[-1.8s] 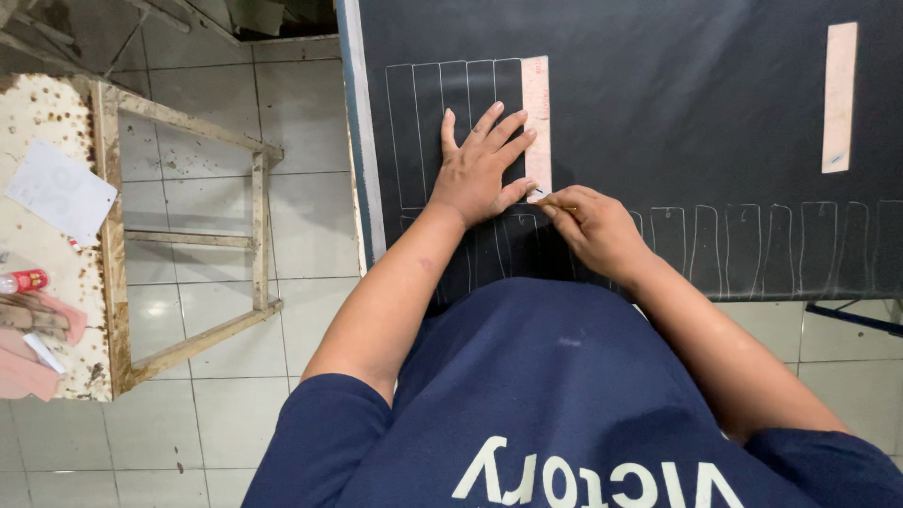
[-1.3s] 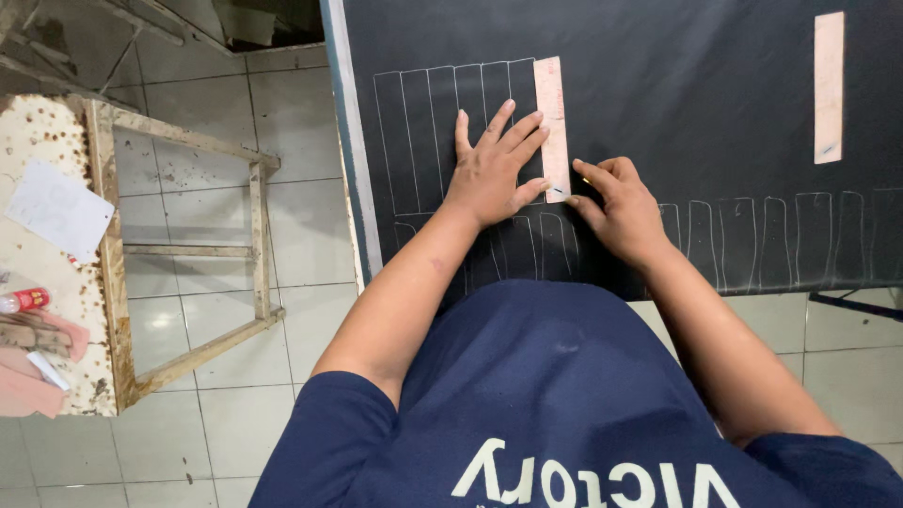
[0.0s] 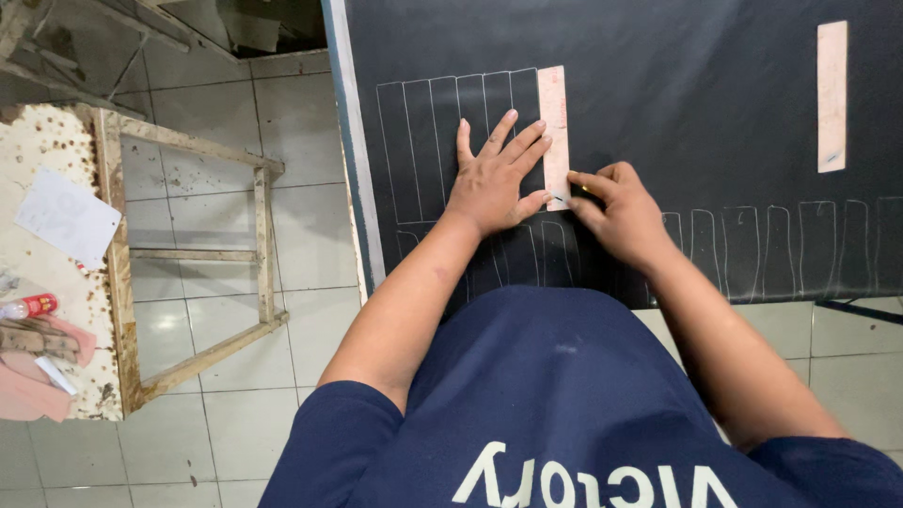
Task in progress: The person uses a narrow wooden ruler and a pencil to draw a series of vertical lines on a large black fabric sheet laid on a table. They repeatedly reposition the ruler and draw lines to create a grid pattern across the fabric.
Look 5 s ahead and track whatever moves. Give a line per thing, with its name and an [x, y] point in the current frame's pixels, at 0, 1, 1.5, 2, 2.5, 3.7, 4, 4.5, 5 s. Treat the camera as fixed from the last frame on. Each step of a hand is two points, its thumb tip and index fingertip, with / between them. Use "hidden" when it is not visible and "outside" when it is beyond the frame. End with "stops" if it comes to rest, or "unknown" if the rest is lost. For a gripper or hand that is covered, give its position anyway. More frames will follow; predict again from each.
pale pink ruler strip: [555, 138] [556, 139] [556, 137] [552, 136] [560, 136] [583, 136] stops
thin gold marking pencil: [584, 188] [575, 59] [574, 124] [578, 207] [613, 190] [604, 197] [610, 185] [602, 64] [594, 57]
left hand: [548, 200]/[549, 138] [550, 200]/[554, 151] [551, 200]/[555, 149] [546, 197]/[552, 145] [552, 194]/[555, 140] [572, 196]/[578, 141] stops
right hand: [573, 203]/[573, 176] [580, 47]/[583, 47] [581, 117]/[586, 113] [583, 210]/[585, 203] [608, 189]/[604, 188] [593, 207]/[598, 176] [605, 190]/[605, 174] [618, 52]/[606, 53] [603, 45]/[602, 49]

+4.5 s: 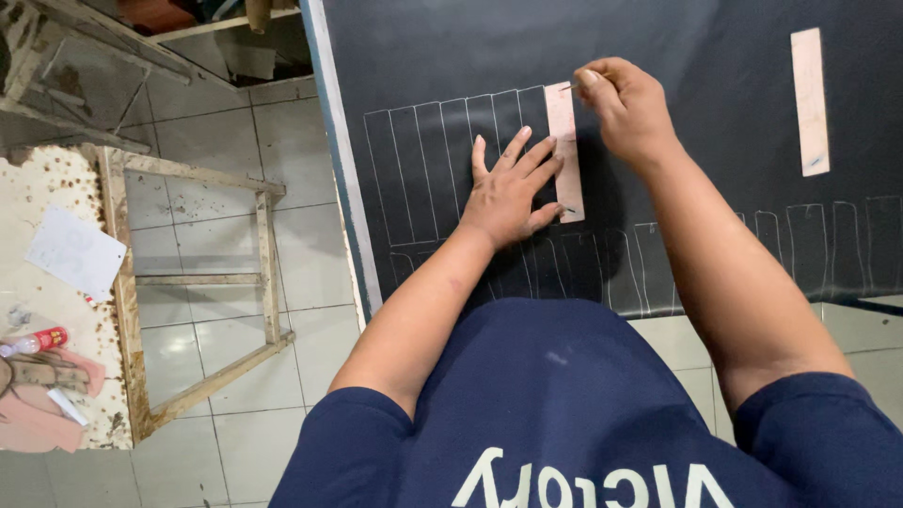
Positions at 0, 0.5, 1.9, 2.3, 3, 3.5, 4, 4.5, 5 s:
pale pink ruler strip: [564, 152] [564, 153] [564, 150] [562, 151] [591, 188] [595, 169] [625, 147] [598, 155] [597, 155]
thin gold marking pencil: [576, 83] [568, 76] [573, 221] [599, 164] [640, 195] [635, 194] [629, 194] [624, 194] hidden
left hand: [560, 211]/[560, 160] [559, 214]/[560, 160] [558, 209]/[560, 157] [554, 209]/[556, 156] [563, 203]/[549, 146] [565, 200]/[557, 146] [565, 202]/[557, 149] [586, 188]/[586, 137] [586, 190]/[583, 141]
right hand: [589, 72]/[580, 73] [575, 65]/[576, 68] [581, 224]/[580, 220] [584, 169]/[582, 158] [628, 210]/[636, 173] [613, 226]/[635, 186] [639, 196]/[641, 193] [613, 202]/[619, 181] [611, 222]/[611, 176]

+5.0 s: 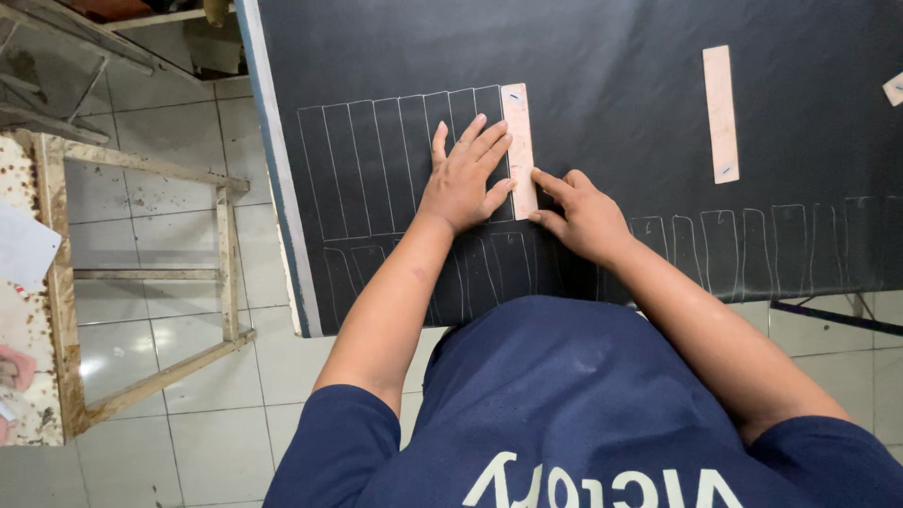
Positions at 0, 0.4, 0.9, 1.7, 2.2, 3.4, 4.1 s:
pale pink ruler strip: [521, 151] [520, 150] [519, 152] [520, 153] [520, 152] [524, 151] [546, 148]
thin gold marking pencil: hidden hidden hidden [522, 74] [535, 78] [579, 199] [575, 201]
left hand: [511, 184]/[508, 136] [514, 187]/[514, 139] [513, 192]/[512, 137] [517, 202]/[512, 142] [519, 201]/[512, 142] [518, 205]/[516, 140] [540, 201]/[540, 135]
right hand: [533, 217]/[534, 172] [536, 217]/[536, 172] [537, 217]/[537, 175] [531, 60]/[525, 65] [538, 66]/[543, 65] [574, 201]/[570, 195] [560, 216]/[563, 180]

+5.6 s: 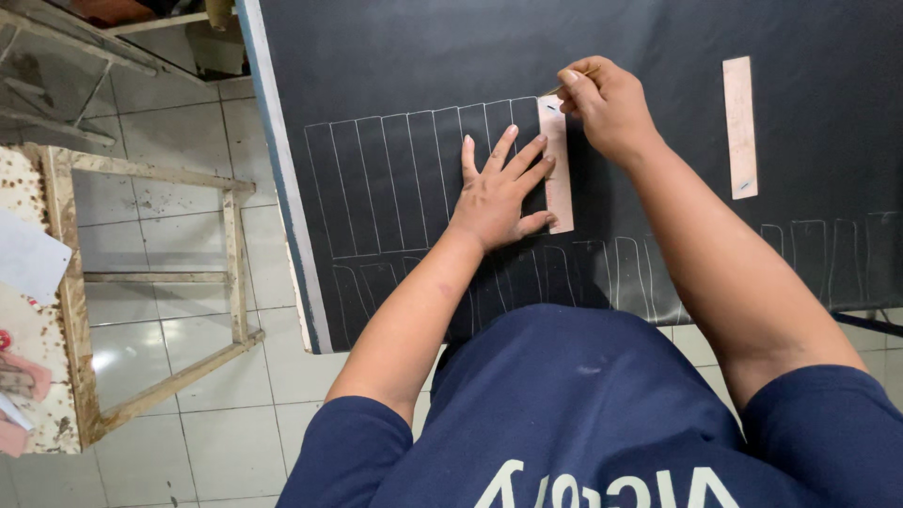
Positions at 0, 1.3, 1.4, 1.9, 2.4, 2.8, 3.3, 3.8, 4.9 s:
pale pink ruler strip: [556, 164] [552, 161] [552, 161] [564, 160] [582, 156] stops
thin gold marking pencil: [559, 87] [580, 228] [579, 226] [617, 213] [612, 213] [611, 213] [609, 211] [608, 102] [607, 84]
left hand: [551, 221]/[551, 161] [547, 217]/[548, 156] [547, 216]/[547, 156] [555, 215]/[556, 154] [574, 215]/[575, 153] [574, 216]/[579, 156] [572, 216]/[579, 164] stops
right hand: [570, 72]/[562, 77] [586, 230]/[586, 224] [585, 231]/[585, 225] [609, 219]/[606, 209] [593, 228]/[600, 198] [593, 228]/[600, 198] [598, 227]/[598, 199] [618, 94]/[617, 93] [615, 66]/[618, 67]

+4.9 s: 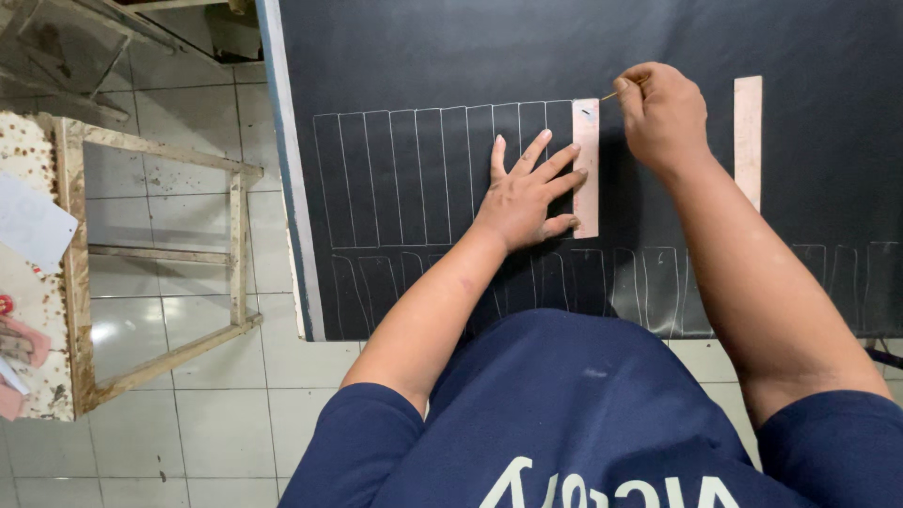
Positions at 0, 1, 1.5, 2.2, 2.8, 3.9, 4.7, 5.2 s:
pale pink ruler strip: [586, 168] [581, 162] [603, 165] stops
thin gold marking pencil: [612, 95] [595, 234] [642, 226] [634, 226] hidden [620, 90] [636, 130] [632, 232]
left hand: [574, 226]/[584, 175] [567, 219]/[579, 169] [588, 219]/[598, 164] [594, 219]/[603, 165] [594, 221]/[602, 167] [600, 222]/[608, 182] stops
right hand: [621, 78]/[625, 79] [603, 241]/[602, 234] [635, 230]/[634, 216] [615, 234]/[623, 207] [615, 236]/[622, 206] [635, 79]/[625, 82] [645, 126]/[646, 123] [642, 237]/[640, 233]

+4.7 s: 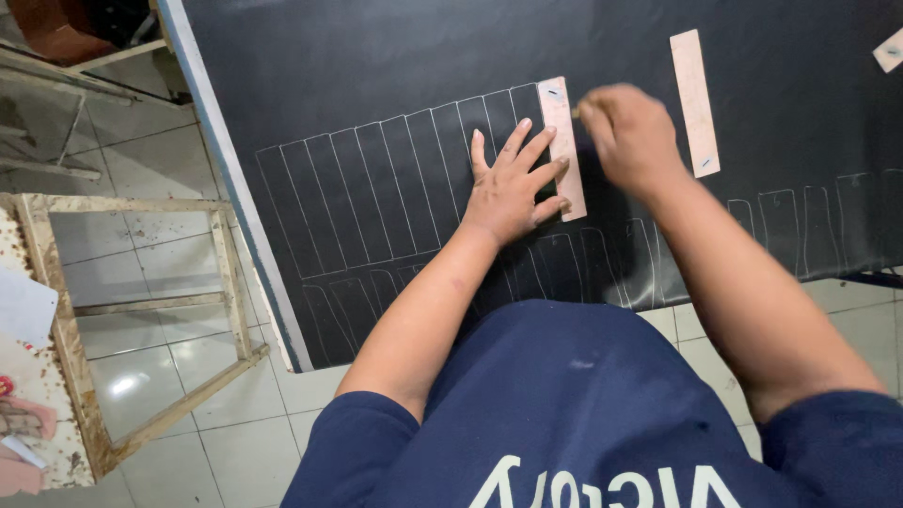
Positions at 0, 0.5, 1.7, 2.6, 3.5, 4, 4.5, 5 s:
pale pink ruler strip: [562, 150] [558, 147] [559, 152] [566, 155] [593, 151] stops
thin gold marking pencil: [578, 111] [594, 213] hidden hidden hidden hidden [640, 159] [587, 75]
pale pink ruler strip: [694, 103] [694, 103] [696, 110] [776, 35] stops
left hand: [566, 207]/[563, 168] [561, 204]/[560, 163] [560, 199]/[556, 147] [561, 202]/[558, 145] unknown
right hand: [586, 106]/[587, 103] [604, 216]/[603, 212] [686, 212]/[693, 188] [684, 151]/[697, 117] [616, 219]/[614, 177] [615, 222]/[614, 179] [639, 169]/[630, 153] [600, 58]/[591, 66]

